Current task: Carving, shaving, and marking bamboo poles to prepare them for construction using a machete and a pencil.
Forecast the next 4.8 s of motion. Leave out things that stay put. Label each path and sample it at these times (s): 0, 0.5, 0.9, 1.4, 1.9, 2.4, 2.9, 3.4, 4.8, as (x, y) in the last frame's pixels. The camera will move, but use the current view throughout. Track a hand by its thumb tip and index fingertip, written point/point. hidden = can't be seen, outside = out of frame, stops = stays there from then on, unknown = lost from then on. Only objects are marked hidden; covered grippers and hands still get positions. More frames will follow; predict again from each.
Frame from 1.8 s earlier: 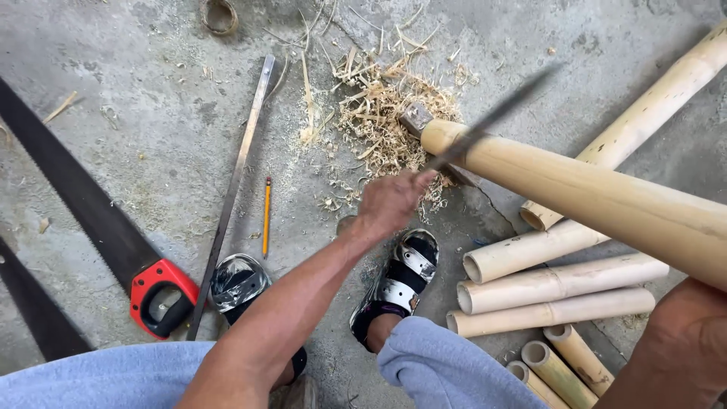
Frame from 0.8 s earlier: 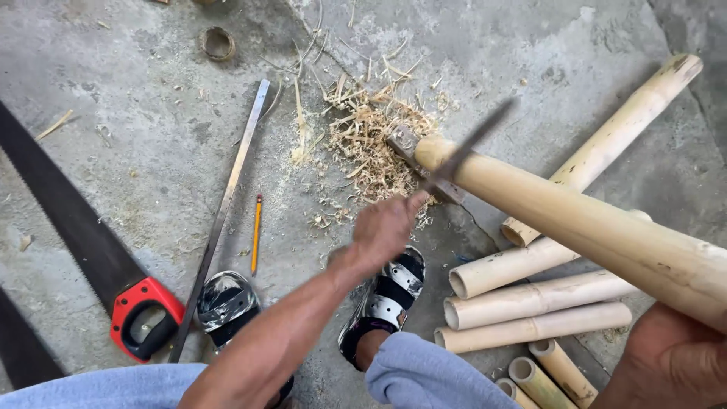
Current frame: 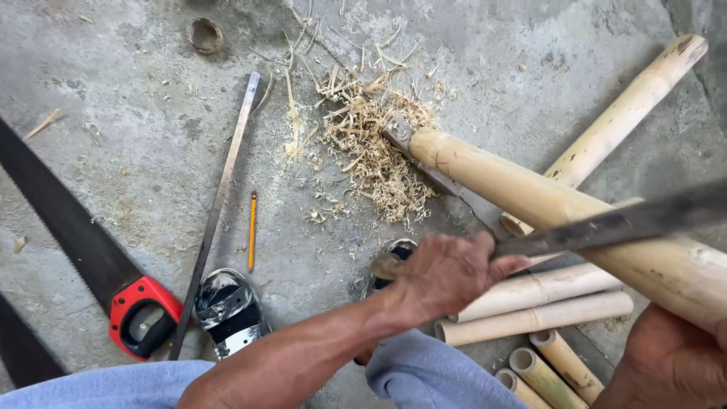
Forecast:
machete with wooden handle: (562, 239) (551, 228) (487, 184) (481, 175) (467, 164) (438, 152) (446, 146) (560, 219) (561, 222)
long smooth bamboo pole: (574, 218) (573, 221) (577, 223) (576, 219) (581, 218) (580, 215) (582, 203) (583, 224) (585, 224)
left hand: (506, 256)/(468, 258) (496, 244)/(464, 253) (462, 210)/(437, 234) (456, 208)/(434, 226) (449, 199)/(427, 217) (432, 188)/(415, 210) (426, 181)/(410, 203) (508, 254)/(471, 265) (506, 251)/(474, 256)
right hand: outside outside (723, 335)/(716, 294) outside/(719, 288) outside outside outside/(717, 271) (719, 330)/outside (710, 328)/outside

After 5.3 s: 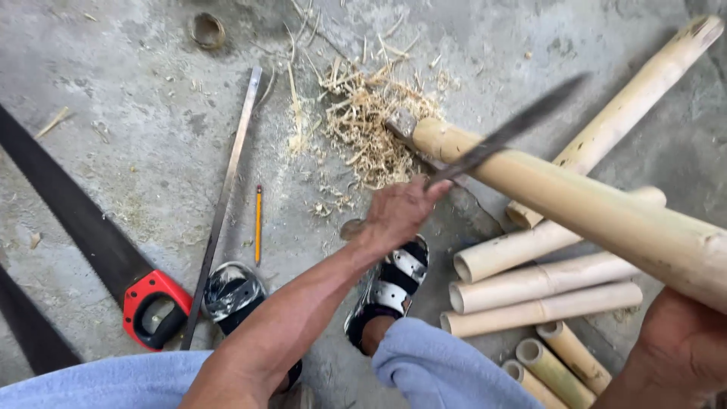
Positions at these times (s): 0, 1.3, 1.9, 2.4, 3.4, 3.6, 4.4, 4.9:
machete with wooden handle: (475, 157) (431, 155) (422, 160) (421, 154) (478, 197) (496, 198) (405, 164) (438, 178)
long smooth bamboo pole: (579, 204) (572, 206) (673, 277) (644, 262) (588, 251) (588, 243) (604, 241) (572, 232)
left hand: (442, 189)/(419, 207) (406, 189)/(391, 212) (397, 184)/(384, 217) (396, 182)/(383, 213) (445, 222)/(425, 244) (454, 225)/(430, 241) (382, 188)/(369, 220) (417, 208)/(399, 233)
right hand: outside outside/(718, 275) outside outside outside outside outside (707, 324)/(711, 302)

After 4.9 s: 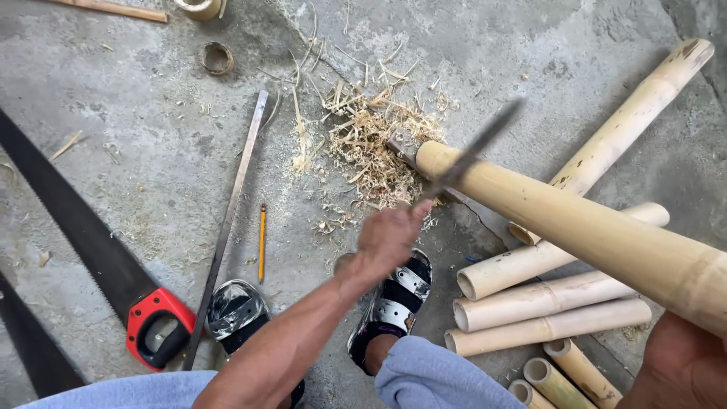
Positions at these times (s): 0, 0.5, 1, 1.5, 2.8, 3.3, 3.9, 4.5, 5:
machete with wooden handle: (449, 177) (478, 183) (510, 196) (573, 226) (482, 163) (535, 195) (545, 204) (504, 173) (470, 170)
long smooth bamboo pole: (585, 229) (597, 234) (593, 232) (591, 231) (590, 215) (587, 223) (593, 223) (593, 214) (596, 223)
left hand: (428, 208)/(410, 232) (458, 216)/(436, 232) (472, 226)/(450, 237) (505, 250)/(471, 257) (453, 198)/(433, 215) (485, 227)/(459, 237) (511, 247)/(480, 254) (468, 208)/(443, 221) (439, 197)/(423, 214)
right hand: (726, 319)/outside (719, 340)/outside (711, 334)/outside (723, 336)/outside outside outside outside outside outside

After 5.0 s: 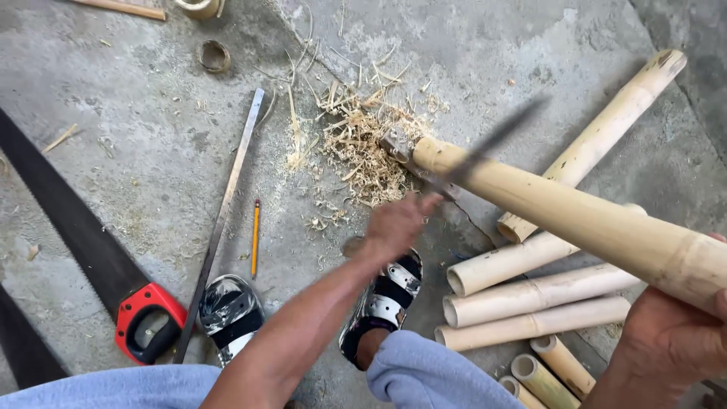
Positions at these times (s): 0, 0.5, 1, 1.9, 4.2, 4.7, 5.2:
machete with wooden handle: (460, 172) (583, 251) (476, 179) (446, 170) (446, 169) (408, 160) (423, 162)
left hand: (430, 198)/(415, 215) (535, 266)/(494, 272) (447, 199)/(427, 218) (436, 204)/(418, 224) (420, 201)/(400, 222) (390, 185)/(379, 216) (416, 189)/(401, 209)
right hand: (718, 300)/outside (723, 301)/outside outside outside unknown

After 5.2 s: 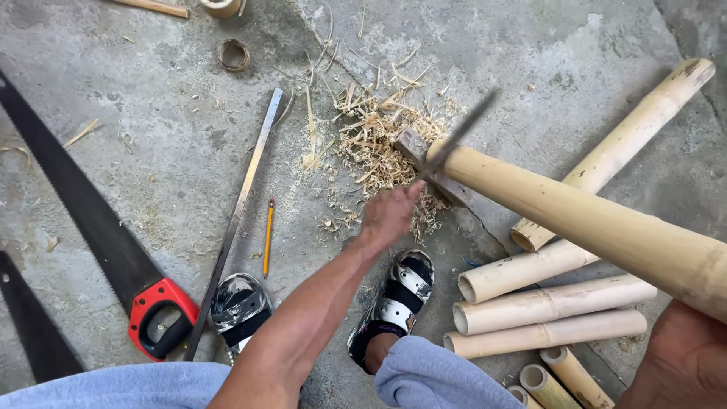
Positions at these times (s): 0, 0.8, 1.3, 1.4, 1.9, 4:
machete with wooden handle: (434, 165) (424, 169) (414, 174) (417, 176) (467, 199) (491, 193)
long smooth bamboo pole: (591, 222) (621, 244) (642, 259) (646, 264) (614, 260) (591, 224)
left hand: (426, 191)/(410, 210) (407, 200)/(392, 225) (387, 203)/(376, 236) (389, 204)/(379, 237) (431, 232)/(411, 254) (465, 229)/(442, 254)

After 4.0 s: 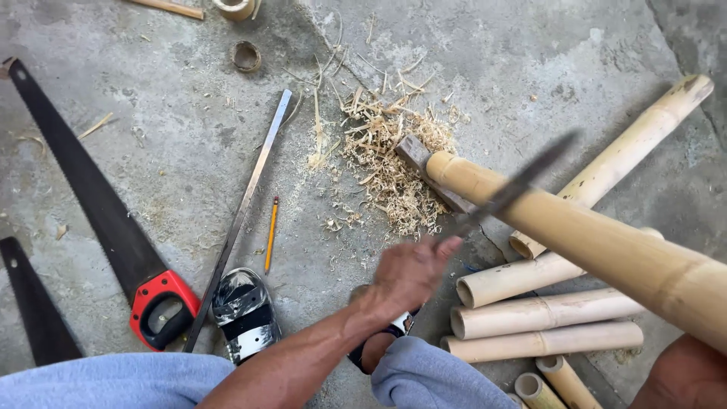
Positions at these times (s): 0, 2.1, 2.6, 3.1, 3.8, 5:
machete with wooden handle: (483, 212) (452, 178) (415, 167) (233, 148) (185, 216) (185, 216)
long smooth bamboo pole: (591, 241) hidden (575, 242) (556, 230) outside outside
left hand: (459, 246)/(437, 269) (422, 199)/(403, 214) (395, 181)/(374, 201) (241, 184)/(226, 190) (316, 296)/(324, 277) outside

